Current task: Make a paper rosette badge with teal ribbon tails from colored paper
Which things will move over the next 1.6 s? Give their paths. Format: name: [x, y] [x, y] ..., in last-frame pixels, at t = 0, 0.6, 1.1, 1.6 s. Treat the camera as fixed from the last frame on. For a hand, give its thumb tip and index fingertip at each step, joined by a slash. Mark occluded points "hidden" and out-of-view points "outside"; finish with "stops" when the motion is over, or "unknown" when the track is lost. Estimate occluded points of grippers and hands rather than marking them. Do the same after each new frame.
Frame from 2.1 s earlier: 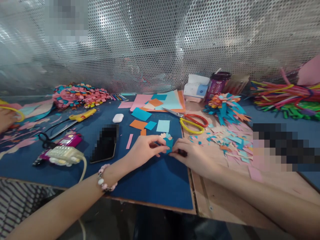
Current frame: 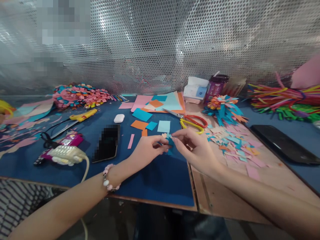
teal paper ribbon strip: [170, 145] [165, 135] stops
left hand: [170, 147]/[169, 147] [166, 138]/[164, 138] [167, 137]/[164, 138] [168, 140]/[165, 140]
right hand: [174, 139]/[173, 138] [166, 151]/[177, 147] [170, 148]/[177, 150] [177, 150]/[170, 150]

